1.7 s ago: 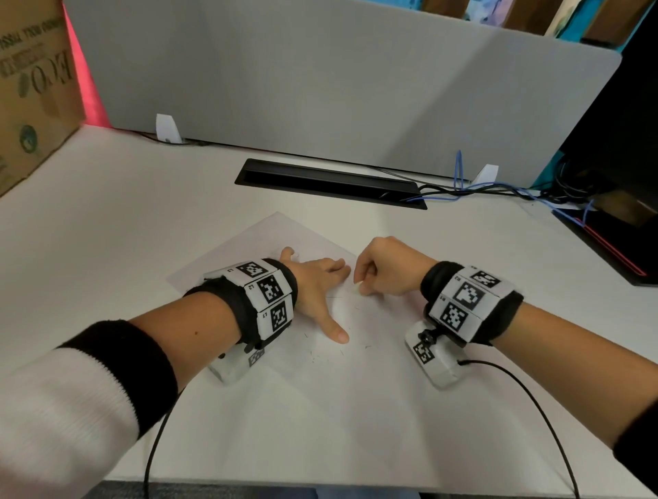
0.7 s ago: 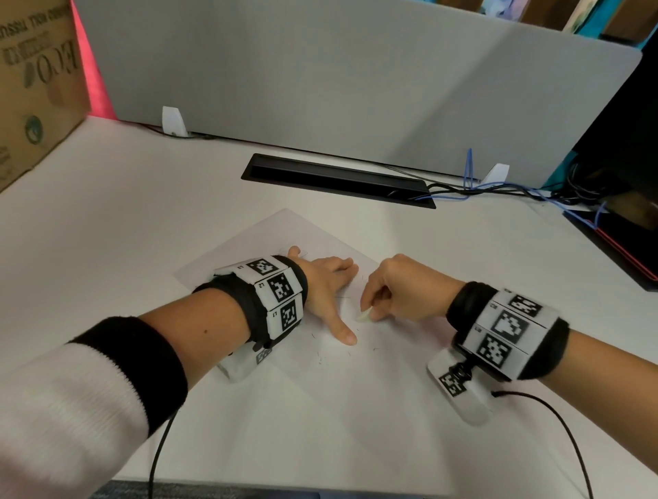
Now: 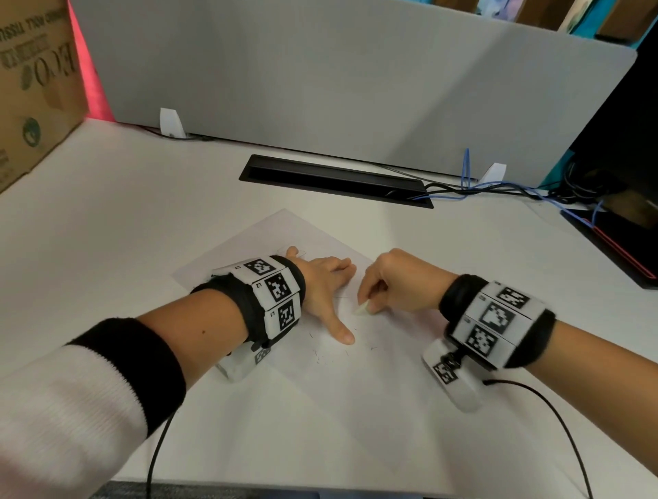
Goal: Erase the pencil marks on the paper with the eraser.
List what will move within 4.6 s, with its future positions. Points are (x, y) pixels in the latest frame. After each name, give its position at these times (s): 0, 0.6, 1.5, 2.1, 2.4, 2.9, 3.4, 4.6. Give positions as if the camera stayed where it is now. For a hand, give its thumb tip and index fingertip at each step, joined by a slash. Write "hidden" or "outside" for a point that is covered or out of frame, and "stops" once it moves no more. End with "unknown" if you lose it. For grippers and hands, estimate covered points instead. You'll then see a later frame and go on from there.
small white eraser: (363, 307) (365, 308) (364, 301) (363, 288) (375, 264) (370, 290) (370, 303) (372, 308)
left hand: (354, 340)/(355, 264) (353, 340)/(351, 261) (354, 341)/(353, 262) (352, 340)/(352, 261) (350, 339)/(355, 263) (351, 323)/(338, 261) (354, 332)/(347, 262) (352, 332)/(344, 257)
right hand: (365, 307)/(358, 304) (370, 305)/(359, 304) (364, 299)/(358, 297) (367, 287)/(357, 283) (378, 266)/(375, 263) (374, 289)/(372, 286) (368, 302)/(365, 299) (377, 307)/(372, 307)

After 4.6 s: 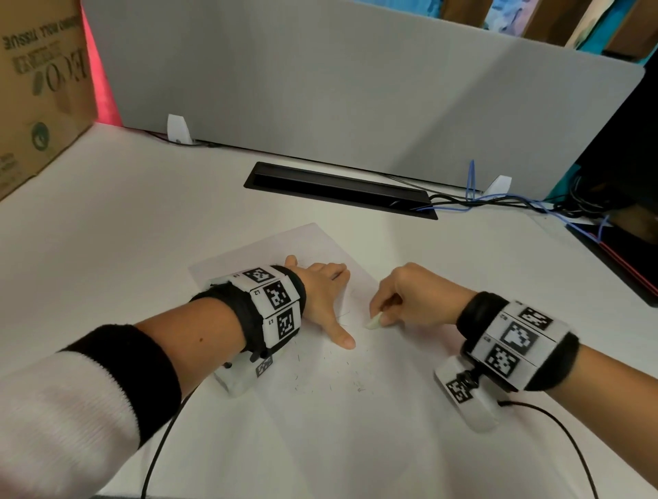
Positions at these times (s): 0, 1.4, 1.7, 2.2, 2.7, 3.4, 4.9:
small white eraser: (374, 321) (349, 285) (358, 307) (355, 288) (356, 281) (357, 285) (364, 309)
left hand: (354, 345)/(347, 268) (347, 327)/(350, 271) (345, 328)/(346, 268) (345, 328)/(348, 269) (345, 329)/(346, 268) (340, 329)/(344, 273) (338, 343)/(339, 281)
right hand: (379, 320)/(374, 320) (353, 283)/(342, 278) (361, 298)/(349, 298) (357, 282)/(349, 283) (355, 275)/(348, 275) (359, 280)/(353, 278) (366, 308)/(359, 302)

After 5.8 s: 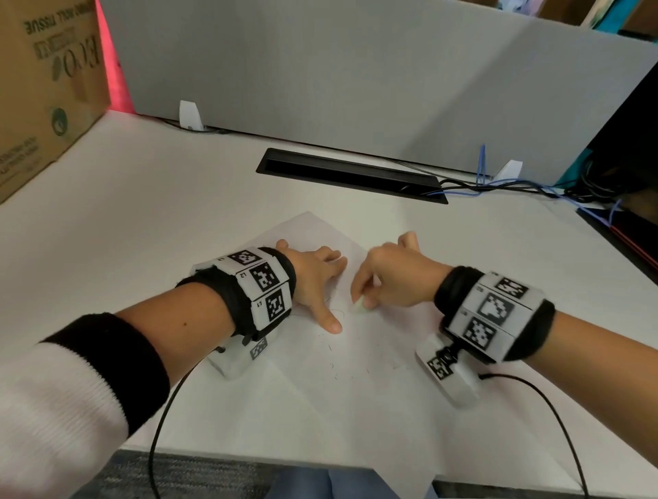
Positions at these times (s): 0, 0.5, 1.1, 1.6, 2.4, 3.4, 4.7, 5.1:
small white eraser: (358, 305) (339, 296) (378, 316) (360, 305) (395, 277) (366, 304) (365, 290) (371, 281)
left hand: (342, 331)/(347, 258) (342, 330)/(353, 271) (338, 330)/(345, 256) (340, 331)/(348, 259) (358, 310)/(349, 267) (355, 320)/(347, 267) (355, 320)/(344, 269) (354, 322)/(348, 263)
right hand: (359, 297)/(349, 297) (339, 284)/(330, 290) (374, 311)/(366, 311) (355, 306)/(353, 302) (399, 277)/(391, 266) (369, 296)/(355, 297) (364, 286)/(355, 284) (374, 278)/(369, 273)

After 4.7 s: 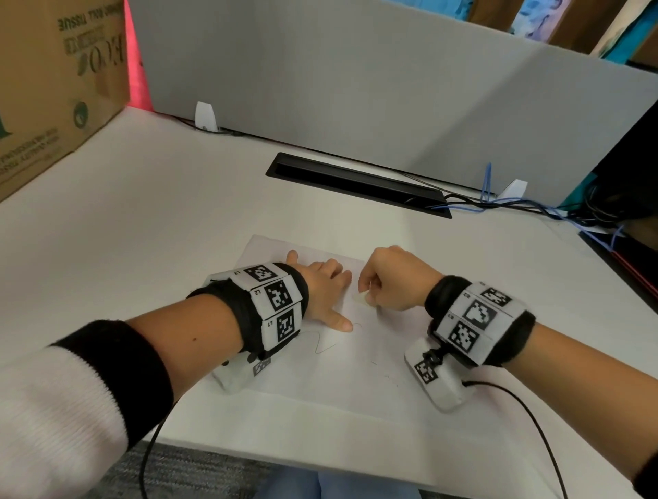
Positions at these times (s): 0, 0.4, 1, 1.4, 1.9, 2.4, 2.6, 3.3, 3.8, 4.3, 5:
small white eraser: (365, 297) (372, 289) (368, 322) (359, 290) (356, 313) (361, 299) (372, 301) (347, 304) (349, 308) (343, 289) (353, 314)
left hand: (353, 326)/(346, 275) (353, 328)/(350, 269) (353, 330)/(349, 273) (341, 323)/(337, 272) (340, 323)/(336, 269) (335, 317)/(337, 269) (324, 315)/(331, 263) (330, 333)/(329, 268) stops
right hand: (365, 293)/(356, 290) (375, 286)/(371, 280) (368, 319)/(360, 316) (362, 288)/(353, 284) (359, 309)/(348, 307) (365, 299)/(358, 295) (370, 300)/(369, 297) (350, 302)/(344, 304) (352, 304)/(344, 309) (339, 288)/(338, 290) (356, 313)/(346, 313)

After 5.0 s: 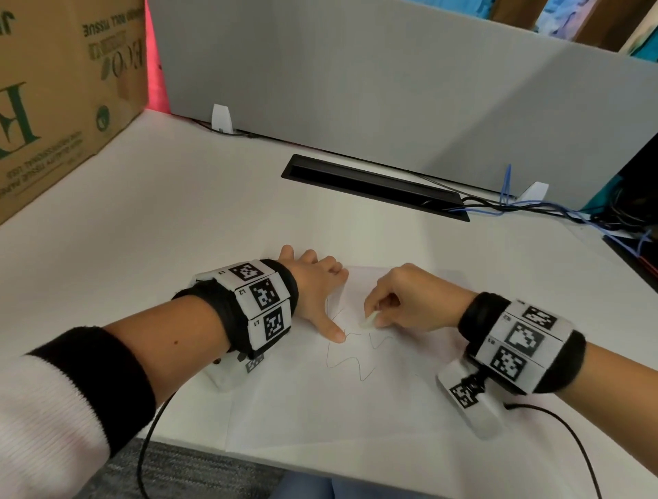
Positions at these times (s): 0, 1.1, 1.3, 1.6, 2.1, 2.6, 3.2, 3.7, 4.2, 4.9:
small white eraser: (371, 319) (387, 290) (377, 294) (373, 294) (377, 295) (373, 315) (371, 302) (367, 322) (376, 297) (350, 292)
white paper sheet with pencil marks: (354, 345) (360, 348) (364, 348) (364, 349) (364, 348) (364, 348) (364, 345) (366, 346) stops
left hand: (347, 340)/(347, 271) (353, 342)/(366, 276) (357, 342)/(364, 277) (356, 343)/(364, 276) (357, 342)/(364, 275) (357, 343)/(365, 276) (349, 341)/(356, 277) (344, 336)/(346, 270) (342, 337)/(346, 270) (337, 336)/(341, 270)
right hand: (374, 318)/(364, 319) (389, 289)/(386, 285) (380, 292)/(371, 289) (376, 293)/(368, 288) (380, 288)/(371, 286) (374, 312)/(367, 310) (375, 301)/(367, 296) (371, 319)/(358, 316) (385, 296)/(373, 292) (353, 288)/(346, 286)

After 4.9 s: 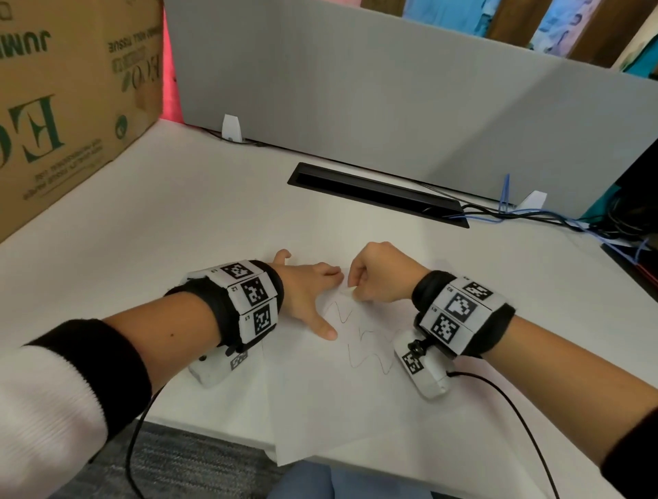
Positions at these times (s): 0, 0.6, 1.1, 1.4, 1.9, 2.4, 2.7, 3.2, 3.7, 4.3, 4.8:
small white eraser: (352, 292) (345, 318) (354, 298) (347, 314) (355, 298) (346, 315) (346, 315) (350, 309) (350, 312) (346, 312) (351, 302)
right hand: (355, 288)/(348, 287) (352, 312)/(338, 313) (359, 294)/(348, 294) (355, 307)/(342, 307) (361, 295)/(348, 293) (353, 310)/(341, 312) (354, 310)/(341, 310) (357, 303)/(343, 303) (359, 309)/(348, 305) (352, 307)/(340, 304) (360, 299)/(346, 296)

